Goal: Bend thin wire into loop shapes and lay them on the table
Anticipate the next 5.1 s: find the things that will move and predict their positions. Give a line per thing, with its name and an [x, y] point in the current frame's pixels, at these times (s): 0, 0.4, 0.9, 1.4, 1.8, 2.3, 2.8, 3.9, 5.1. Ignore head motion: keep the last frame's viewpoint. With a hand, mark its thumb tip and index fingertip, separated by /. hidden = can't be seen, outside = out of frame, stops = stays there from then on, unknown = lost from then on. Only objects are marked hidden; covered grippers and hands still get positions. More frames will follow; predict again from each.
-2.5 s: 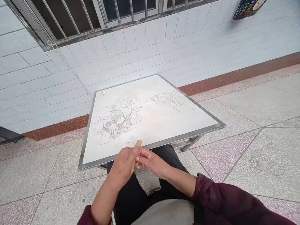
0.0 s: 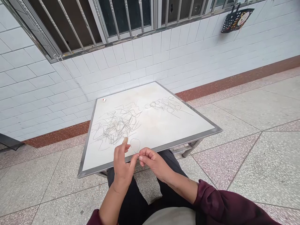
thin wire piece: [135, 147] [136, 149] [138, 155] [141, 157] [142, 158] [141, 156] [140, 155] [129, 156] [134, 155]
left hand: [136, 153]/[127, 138] [135, 155]/[122, 143] [141, 161]/[131, 148] [140, 164]/[135, 150] [138, 164]/[138, 154] [137, 163]/[137, 155] [141, 164]/[136, 150] [130, 160]/[121, 150] [133, 160]/[124, 149]
right hand: [140, 156]/[140, 157] [139, 159]/[140, 160] [145, 152]/[140, 146] [146, 151]/[143, 150] [147, 153]/[145, 152] [146, 151]/[143, 149] [145, 152]/[141, 150] [139, 170]/[136, 172] [138, 168]/[139, 171]

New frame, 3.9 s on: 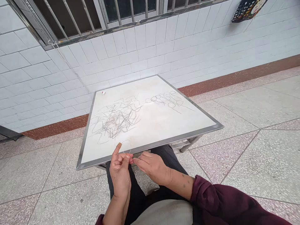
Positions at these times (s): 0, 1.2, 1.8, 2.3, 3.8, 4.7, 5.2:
thin wire piece: [127, 150] [133, 150] [137, 156] [138, 152] [164, 116] [167, 109] [167, 109]
left hand: [128, 154]/[119, 144] [132, 154]/[123, 143] [135, 155]/[127, 144] [136, 155]/[127, 144] [161, 128]/[156, 125] [130, 163]/[137, 159] [127, 164]/[134, 160]
right hand: [138, 164]/[134, 166] [136, 162]/[137, 165] [143, 145]/[141, 148] [144, 145]/[141, 146] [170, 120]/[168, 120] [154, 126]/[150, 126] [155, 126]/[151, 127]

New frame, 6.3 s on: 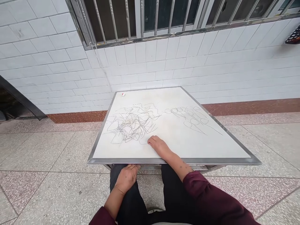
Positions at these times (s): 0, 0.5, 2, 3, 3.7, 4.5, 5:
thin wire piece: [146, 142] [148, 139] [154, 142] [157, 148] [163, 155] [164, 166] [166, 171]
left hand: [136, 171]/[141, 168] [135, 171]/[141, 168] [135, 167]/[138, 157] [152, 149]/[157, 145] [158, 152]/[161, 147] [163, 164]/[147, 144] [165, 172]/[153, 153]
right hand: [150, 143]/[149, 144] [153, 143]/[151, 144] [176, 149]/[173, 150] [177, 162]/[172, 161] [172, 165]/[170, 158] [169, 171]/[164, 175] [168, 173]/[165, 181]

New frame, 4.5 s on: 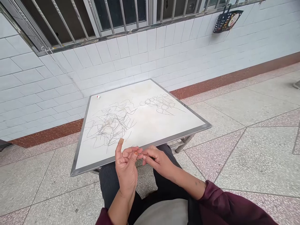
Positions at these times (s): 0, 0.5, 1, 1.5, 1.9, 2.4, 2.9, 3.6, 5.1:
thin wire piece: [139, 154] [140, 157] [140, 158] [139, 154] [135, 151] [138, 153] [136, 157] [136, 160] [137, 164]
left hand: [136, 152]/[121, 140] [139, 159]/[125, 146] [140, 159]/[136, 147] [141, 157]/[139, 143] [139, 158]/[138, 145] [138, 160]/[142, 147] [137, 160]/[140, 150] [135, 162]/[139, 153] [135, 165]/[136, 152]
right hand: [144, 157]/[142, 161] [142, 158]/[142, 166] [142, 160]/[140, 162] [142, 157]/[142, 160] [140, 159]/[140, 158] [141, 160]/[142, 156] [139, 160]/[141, 157] [143, 163]/[139, 162] [146, 167]/[137, 167]

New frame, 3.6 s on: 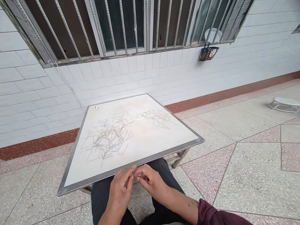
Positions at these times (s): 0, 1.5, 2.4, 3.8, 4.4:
left hand: [132, 176]/[136, 167] [132, 180]/[133, 165] [132, 179]/[122, 164] [139, 184]/[135, 172] [132, 179]/[125, 165]
right hand: [140, 178]/[136, 177] [144, 182]/[134, 183] [145, 179]/[141, 179] [139, 171]/[137, 169] [141, 170]/[143, 169]

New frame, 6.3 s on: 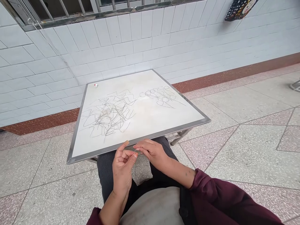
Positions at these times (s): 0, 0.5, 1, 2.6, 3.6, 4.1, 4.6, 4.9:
thin wire piece: [136, 151] [133, 148] [133, 148] [134, 140] [149, 102] [150, 100] [147, 98] [144, 100]
left hand: [136, 154]/[127, 142] [130, 152]/[121, 143] [131, 152]/[125, 144] [131, 144]/[122, 137] [154, 132]/[151, 133] unknown
right hand: [139, 149]/[132, 148] [140, 143]/[138, 144] [140, 145]/[136, 145] [135, 152]/[134, 146] [153, 104]/[151, 107] [154, 102]/[152, 104] [153, 101]/[150, 102] [149, 103]/[146, 104]

